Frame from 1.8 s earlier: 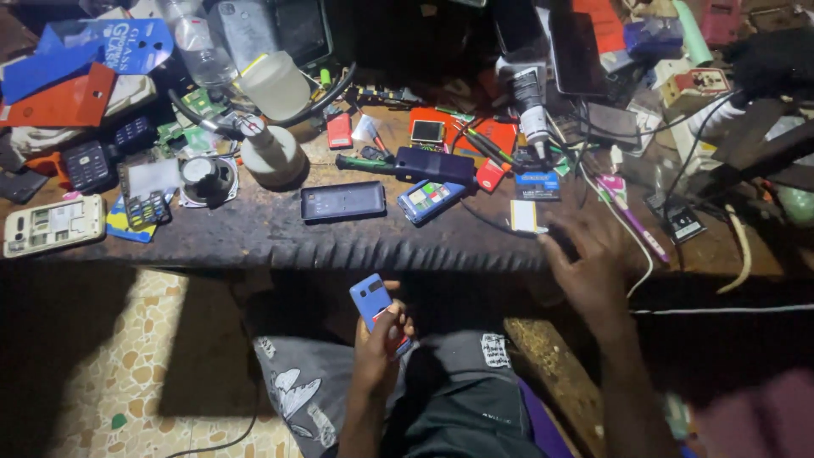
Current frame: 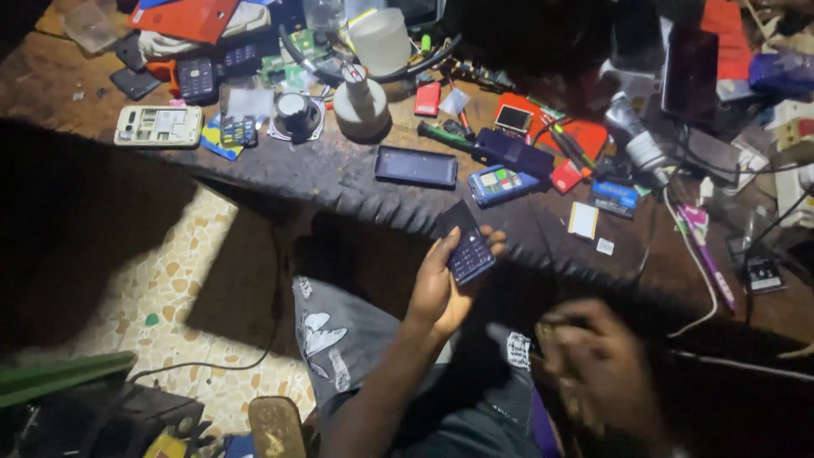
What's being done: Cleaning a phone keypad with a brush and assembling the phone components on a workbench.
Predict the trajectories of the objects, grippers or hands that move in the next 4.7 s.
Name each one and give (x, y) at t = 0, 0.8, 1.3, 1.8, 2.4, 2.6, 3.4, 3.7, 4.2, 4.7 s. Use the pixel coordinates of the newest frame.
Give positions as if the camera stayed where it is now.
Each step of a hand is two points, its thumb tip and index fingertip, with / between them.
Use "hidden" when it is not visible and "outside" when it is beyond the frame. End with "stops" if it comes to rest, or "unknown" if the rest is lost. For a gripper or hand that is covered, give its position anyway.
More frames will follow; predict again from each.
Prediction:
blue keypad phone with red battery: (463, 242) (451, 243) (447, 239) (444, 240) (463, 224) (457, 218) (462, 221) stops
black charging cable: (547, 248) (545, 256) (549, 253) (548, 249) (540, 228) (537, 221) (538, 217) stops
left hand: (457, 231)/(480, 229) (440, 232)/(460, 230) (434, 235)/(465, 230) (433, 235)/(440, 224) (441, 218)/(453, 189) (447, 211)/(465, 189) (446, 210)/(473, 191) (446, 215)/(469, 196) (466, 215)/(478, 202) (465, 210)/(478, 201)
right hand: (572, 330)/(562, 319) (461, 300)/(458, 294) (469, 298)/(464, 306) (468, 295)/(461, 296) (471, 254)/(470, 257) (470, 251)/(479, 253) (476, 239)/(481, 246) (473, 239)/(477, 245) stops

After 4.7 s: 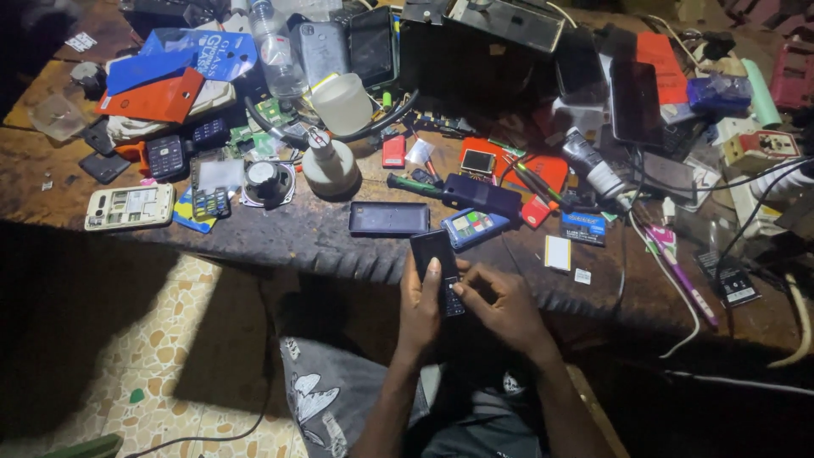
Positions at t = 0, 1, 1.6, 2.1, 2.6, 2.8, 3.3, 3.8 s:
blue keypad phone with red battery: (439, 272) (436, 273) (438, 273) (438, 272) (442, 275) (446, 279) (449, 277) (527, 261)
left hand: (439, 262)/(451, 250) (434, 262)/(450, 258) (435, 265)/(450, 258) (423, 266)/(449, 256) (420, 278)/(446, 250) (398, 277)/(444, 238) (388, 274)/(425, 245) (385, 286)/(447, 241)
right hand: (449, 283)/(458, 294) (453, 287)/(460, 294) (453, 283)/(458, 294) (447, 285)/(454, 291) (438, 300)/(453, 284) (431, 301)/(451, 285) (436, 304)/(459, 293) (480, 274)/(476, 270)

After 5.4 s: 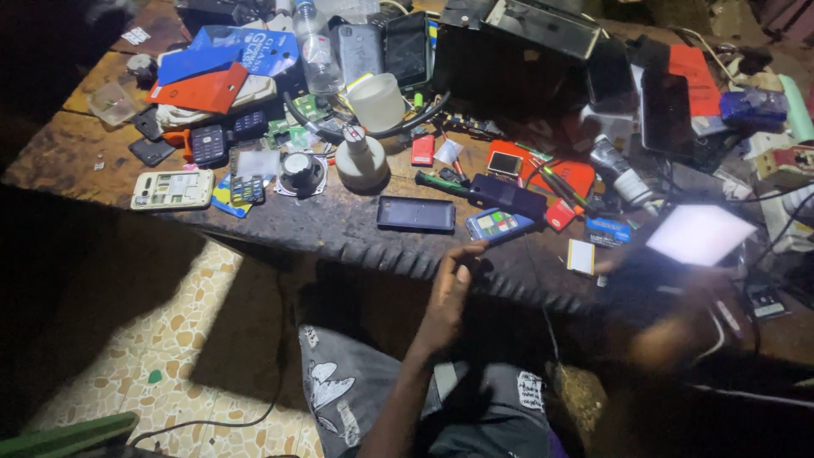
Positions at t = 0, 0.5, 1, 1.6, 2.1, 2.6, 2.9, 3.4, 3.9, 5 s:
blue keypad phone with red battery: (680, 254) (431, 285) (425, 296) (422, 295) (417, 293) (394, 295) (373, 297) (385, 319) (379, 316) (391, 301)
green-handled screwdriver: (441, 184) (441, 184) (441, 184) (441, 184) (441, 184) (441, 184) (441, 184) (467, 155) (496, 121) (497, 218)
black charging cable: (547, 318) (540, 271) (543, 275) (532, 276) (529, 274) (480, 270) stops
left hand: (464, 271)/(481, 252) (420, 285)/(447, 283) (410, 301)/(423, 274) (410, 299)/(421, 272) (407, 297)/(431, 277) (368, 291)/(406, 271) (399, 300)/(367, 278) (367, 314)/(408, 280) (375, 308)/(398, 276) (362, 279)/(408, 277)
right hand: (705, 280)/(632, 259) (460, 321)/(458, 325) (453, 347)/(454, 337) (454, 343)/(452, 338) (452, 341)/(450, 339) (671, 342)/(682, 351) (720, 322)/(717, 322) (427, 187)/(422, 169) (481, 122)/(495, 121) (498, 218)/(498, 211)

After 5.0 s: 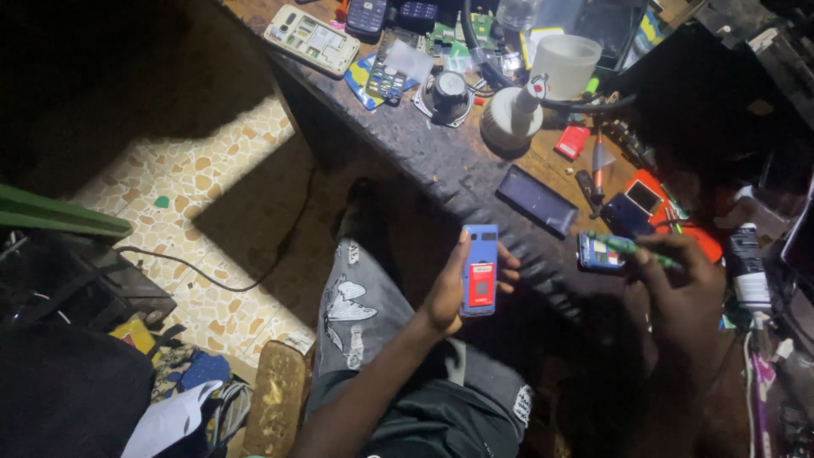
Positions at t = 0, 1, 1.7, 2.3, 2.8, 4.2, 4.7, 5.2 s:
blue keypad phone with red battery: (480, 270) (500, 287) (506, 288) (513, 282) (513, 276) (508, 273) (508, 272) (506, 283)
green-handled screwdriver: (630, 249) (579, 318) (574, 326) (564, 306) (549, 298) (550, 307) (547, 306) (568, 269)
left hand: (463, 235)/(507, 256) (481, 240)/(531, 256) (497, 245)/(538, 261) (503, 250)/(531, 253) (529, 261)/(537, 258) (526, 256)/(531, 257) (530, 259)/(532, 270) (514, 251)/(531, 261)
right hand: (639, 251)/(640, 244) (596, 331)/(598, 322) (596, 346)/(597, 335) (578, 330)/(604, 347) (569, 327)/(565, 306) (566, 345)/(551, 295) (570, 353)/(554, 304) (609, 306)/(600, 287)

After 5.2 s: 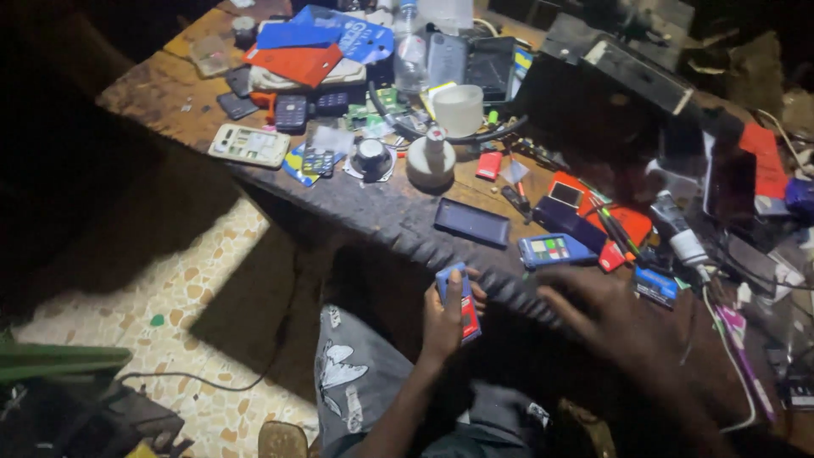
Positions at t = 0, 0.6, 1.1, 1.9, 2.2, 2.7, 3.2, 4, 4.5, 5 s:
blue keypad phone with red battery: (459, 303) (456, 304) (458, 297) (463, 296) (463, 298) (465, 299) (474, 289) stops
green-handled screwdriver: (512, 274) (519, 229) (528, 238) (502, 317) (500, 317) (504, 321) (506, 325) (508, 333) stops
left hand: (455, 271)/(477, 277) (427, 268)/(476, 274) (430, 260)/(475, 266) (436, 257)/(478, 266) (437, 259)/(479, 268) (444, 262)/(484, 269) (478, 265)/(490, 275) (488, 273)/(484, 279) stops
right hand: (542, 295)/(533, 282) (516, 239)/(509, 222) (523, 250)/(517, 228) (504, 335)/(496, 310) (504, 336)/(496, 313) (511, 340)/(501, 318) (517, 348)/(506, 325) (510, 349)/(505, 333) (519, 338)/(513, 335) (512, 341)/(504, 332)

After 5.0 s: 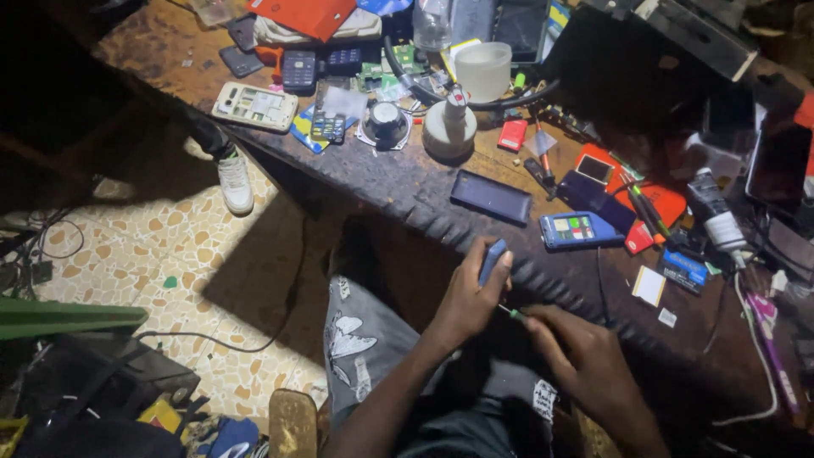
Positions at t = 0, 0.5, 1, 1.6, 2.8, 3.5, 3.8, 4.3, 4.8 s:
blue keypad phone with red battery: (492, 266) (490, 266) (462, 282) (460, 275) (462, 242) (465, 244) (464, 244) (469, 245) (472, 246)
green-handled screwdriver: (524, 319) (520, 321) (530, 274) (540, 222) (542, 307) (543, 303) (542, 305) (544, 307) (550, 308)
left hand: (508, 258)/(506, 251) (505, 257)/(504, 257) (446, 249)/(478, 251) (443, 249)/(480, 255) (435, 225)/(479, 209) (440, 226)/(481, 211) (438, 225)/(482, 211) (444, 227)/(489, 219) (448, 226)/(493, 224)
right hand: (531, 329)/(522, 318) (523, 334)/(517, 317) (576, 288)/(566, 252) (536, 240)/(525, 211) (538, 321)/(533, 293) (542, 323)/(534, 299) (546, 326)/(534, 300) (556, 338)/(537, 301) (548, 325)/(544, 300)

